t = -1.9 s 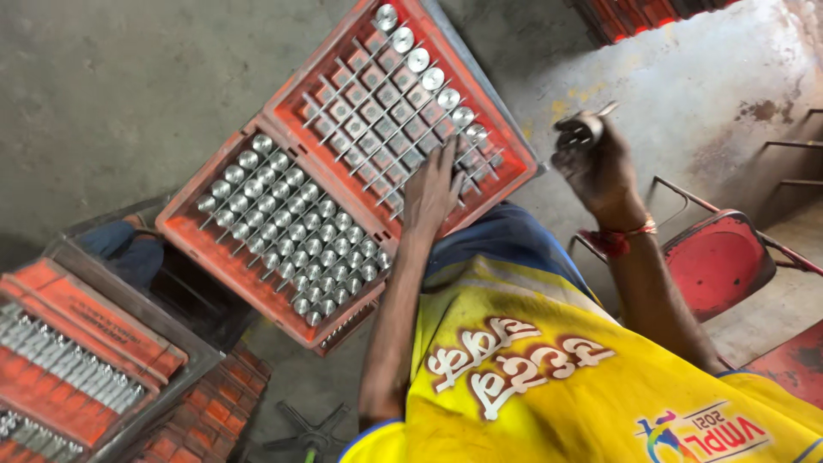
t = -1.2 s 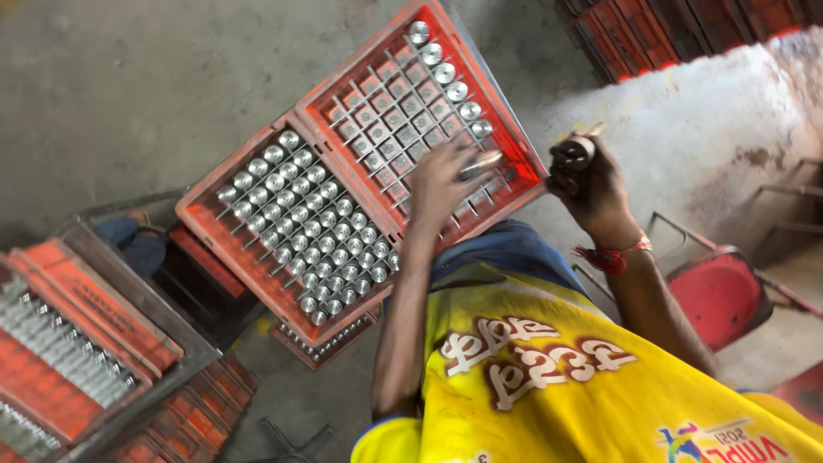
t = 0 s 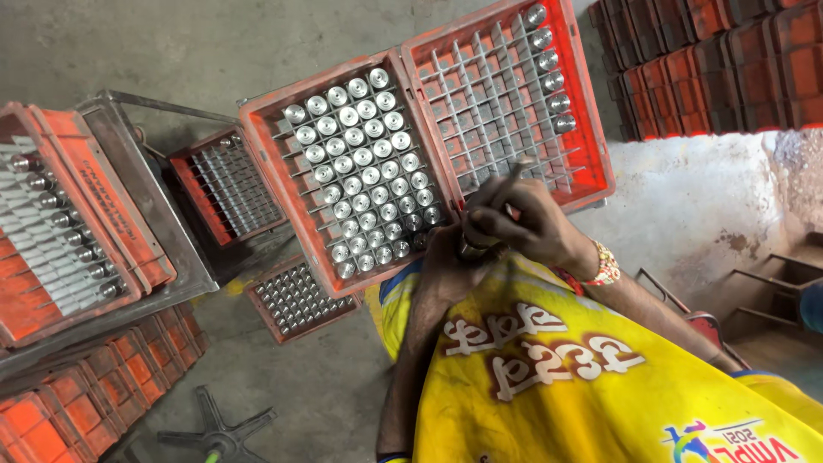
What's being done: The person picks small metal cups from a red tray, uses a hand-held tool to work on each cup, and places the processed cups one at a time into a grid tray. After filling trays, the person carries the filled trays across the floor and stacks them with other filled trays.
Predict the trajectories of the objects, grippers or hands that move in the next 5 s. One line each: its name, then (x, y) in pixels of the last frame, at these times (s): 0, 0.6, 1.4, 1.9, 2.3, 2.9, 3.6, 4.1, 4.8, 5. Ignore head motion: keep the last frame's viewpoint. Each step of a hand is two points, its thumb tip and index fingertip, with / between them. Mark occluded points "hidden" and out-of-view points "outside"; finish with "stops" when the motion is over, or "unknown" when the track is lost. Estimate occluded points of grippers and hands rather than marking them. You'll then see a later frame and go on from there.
metal hand tool with rod handle: (486, 221) (489, 234) (665, 174) (671, 208) (667, 183) (502, 228) (471, 238) (765, 135) (646, 188) (646, 197)
small metal cup: (471, 251) (469, 264) (361, 230) hidden hidden hidden hidden hidden hidden hidden
small metal cup: (564, 123) (564, 123) (564, 123) (549, 127) (544, 167) (486, 249) (461, 255) (335, 246) hidden hidden
left hand: (501, 252)/(495, 236) (485, 287)/(487, 256) (375, 223)/(363, 211) (544, 136)/(553, 118) (524, 186)/(518, 155) (501, 238)/(489, 230) (489, 259)/(485, 238) (356, 236)/(337, 232) (435, 170)/(429, 154) (531, 133)/(530, 100)
right hand: (485, 211)/(484, 216) (491, 223)/(487, 229) (688, 158)/(674, 161) (693, 201)/(679, 197) (685, 174)/(668, 176) (502, 225)/(503, 224) (469, 233)/(465, 232) (772, 124)/(744, 127) (668, 179)/(650, 181) (665, 188)/(650, 188)

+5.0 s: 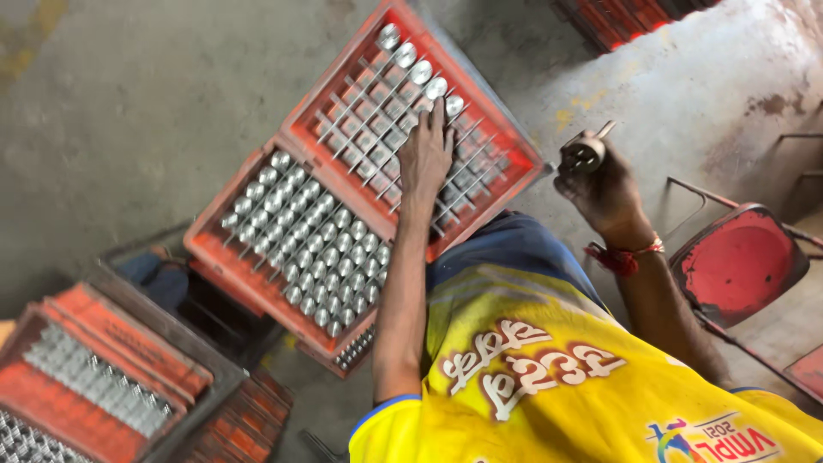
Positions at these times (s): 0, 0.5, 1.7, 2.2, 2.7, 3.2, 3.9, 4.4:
metal hand tool with rod handle: (584, 153) (577, 125) (470, 200) (529, 133) (580, 136) (612, 131) (482, 180) (399, 268)
small metal cup: (454, 105) (453, 102) (383, 274) (276, 281) hidden hidden hidden hidden
small metal cup: (437, 87) (437, 87) (437, 87) (437, 87) (437, 87) (430, 85) (402, 244) (394, 287)
left hand: (450, 132)/(434, 103) (452, 106)/(450, 98) (397, 263)/(378, 257) (285, 277)/(265, 275) (290, 236)/(272, 229) (437, 98)/(432, 77) (423, 229)/(418, 220) (416, 261)/(405, 261)
right hand: (601, 136)/(584, 144) (593, 109)/(575, 118) (472, 188)/(462, 193) (542, 109)/(533, 118) (589, 119)/(578, 127) (622, 113)/(609, 121) (475, 182)/(470, 193) (384, 264)/(396, 263)

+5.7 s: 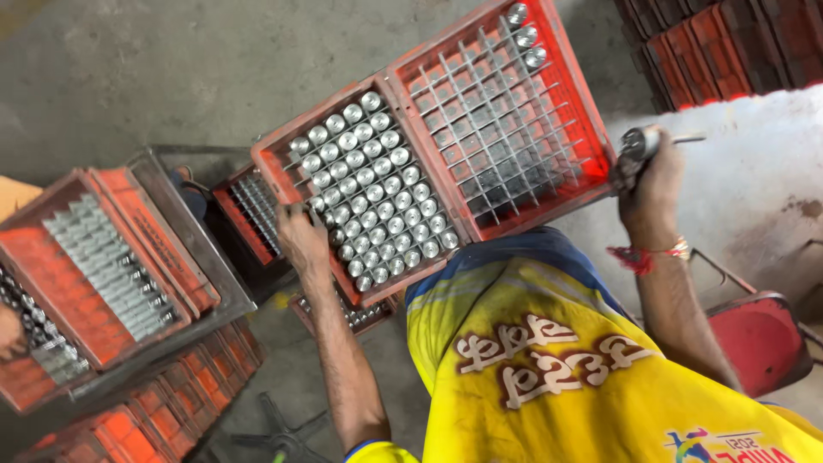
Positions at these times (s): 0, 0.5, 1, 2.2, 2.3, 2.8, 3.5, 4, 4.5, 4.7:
metal hand tool with rod handle: (642, 143) (657, 199) (692, 198) (665, 117) (685, 107) (621, 178) (695, 215) (661, 195) (512, 205) (457, 245)
small metal cup: (535, 58) (534, 60) (489, 109) (342, 209) (310, 196) hidden hidden hidden hidden hidden
small metal cup: (526, 36) (526, 36) (526, 36) (526, 36) (526, 36) (526, 36) (519, 38) (494, 83) (452, 249) (455, 257)
left hand: (315, 212)/(305, 199) (524, 88)/(520, 54) (483, 123)/(472, 102) (359, 201)/(339, 197) (324, 192)/(296, 182) (308, 180)/(288, 166) (507, 51)/(522, 21) (483, 108)/(476, 81) (476, 236)/(461, 236) (483, 250)/(469, 248)
right hand: (665, 127)/(646, 137) (675, 188)/(659, 195) (707, 188)/(688, 195) (684, 103)/(654, 120) (717, 92)/(682, 106) (639, 162)/(622, 174) (714, 204)/(696, 212) (682, 186)/(660, 190) (509, 203)/(506, 212) (448, 236)/(461, 241)

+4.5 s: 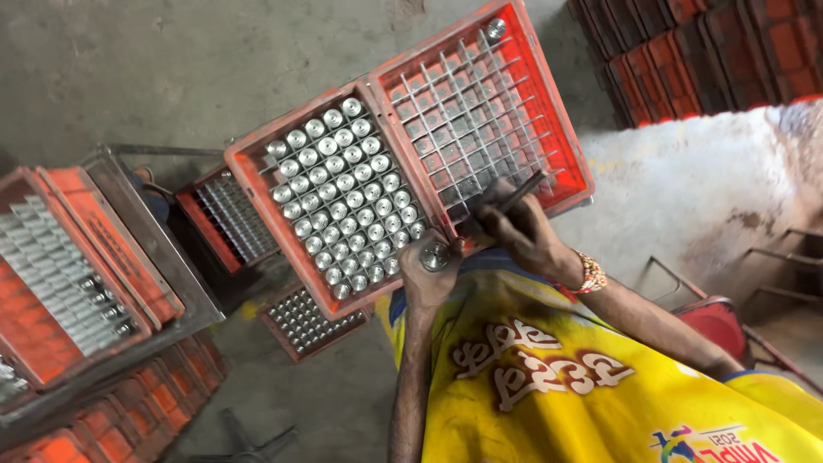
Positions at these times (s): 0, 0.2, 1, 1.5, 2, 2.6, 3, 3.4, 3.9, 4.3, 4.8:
metal hand tool with rod handle: (492, 212) (441, 252) (447, 245) (620, 141) (603, 192) (647, 258) (630, 229) (505, 192) (438, 230) (452, 239) (464, 266)
small metal cup: (435, 256) (437, 264) (436, 258) (265, 178) hidden hidden hidden hidden hidden hidden hidden
small metal cup: (495, 28) (495, 28) (495, 28) (495, 28) (495, 28) (477, 41) (449, 78) (440, 232) (435, 249) (448, 261) (457, 289)
left hand: (457, 243)/(442, 243) (464, 257)/(450, 255) (447, 255)/(443, 241) (278, 197)/(251, 163) (278, 146)/(262, 133) (469, 47)/(477, 31) (427, 97)/(423, 67) (469, 227)/(458, 236) (466, 253)/(462, 252) (478, 269)/(469, 271) (487, 297)/(494, 274)
right hand: (490, 210)/(487, 219) (433, 243)/(444, 248) (460, 213)/(459, 219) (644, 119)/(620, 134) (616, 182)/(602, 190) (665, 252)/(645, 253) (645, 223)/(627, 228) (504, 186)/(500, 195) (425, 224)/(441, 228) (442, 231)/(454, 236) (458, 268)/(465, 266)

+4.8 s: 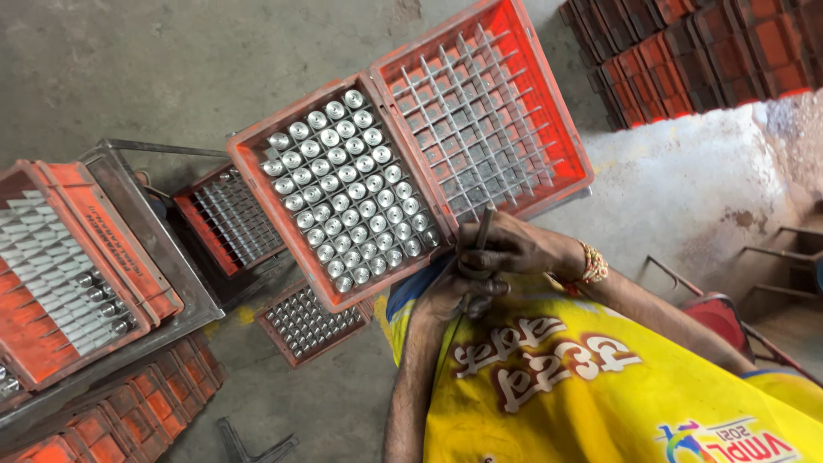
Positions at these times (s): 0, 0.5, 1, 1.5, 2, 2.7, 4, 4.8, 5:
metal hand tool with rod handle: (477, 255) (668, 106) (592, 187) (551, 194) (494, 315) (426, 198) (348, 303) (352, 327) (354, 318)
red grid tray full of cups: (338, 190) (338, 190) (338, 190) (338, 190) (338, 210) (381, 295) (297, 325) stops
small metal cup: (471, 278) (298, 189) hidden hidden hidden hidden hidden hidden hidden
left hand: (501, 287)/(507, 264) (315, 178)/(283, 179) (266, 170)/(245, 173) (376, 292)/(372, 292) (380, 248)/(377, 238) (391, 374)/(379, 362) (271, 342)/(263, 341) (315, 395)/(314, 397) (314, 372)/(322, 375)
right hand: (472, 255)/(477, 255) (691, 85)/(669, 106) (605, 165)/(593, 176) (543, 175)/(539, 186) (455, 285)/(455, 292) (416, 209)/(407, 193) (334, 306)/(334, 300) (339, 332)/(339, 327) (340, 324)/(340, 314)

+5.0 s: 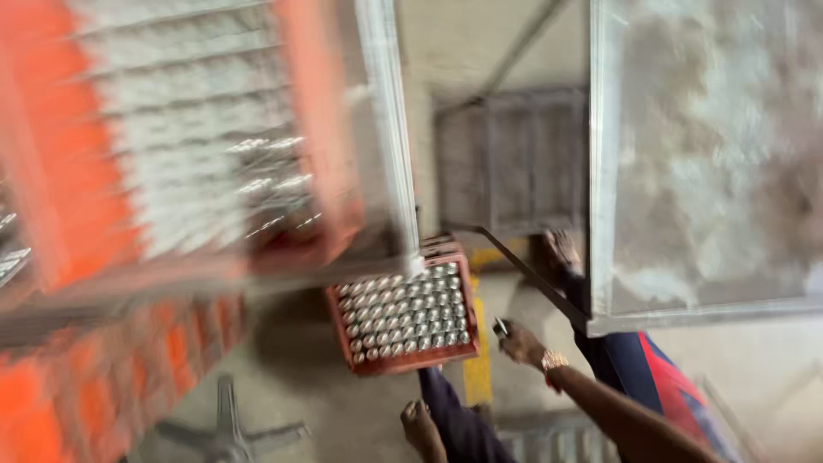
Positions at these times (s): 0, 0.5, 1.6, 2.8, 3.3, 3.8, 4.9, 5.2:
metal hand tool with rod handle: (503, 331) (472, 318) outside outside outside outside hidden hidden
red grid tray full of cups: (405, 313) (405, 313) (430, 322) stops
left hand: (412, 381)/(412, 386) (410, 352)/(400, 342) (776, 436)/(730, 408) outside (701, 204)/(642, 243) unknown
right hand: (480, 332)/(479, 316) (463, 309)/(466, 301) outside/(822, 388) outside outside outside outside outside

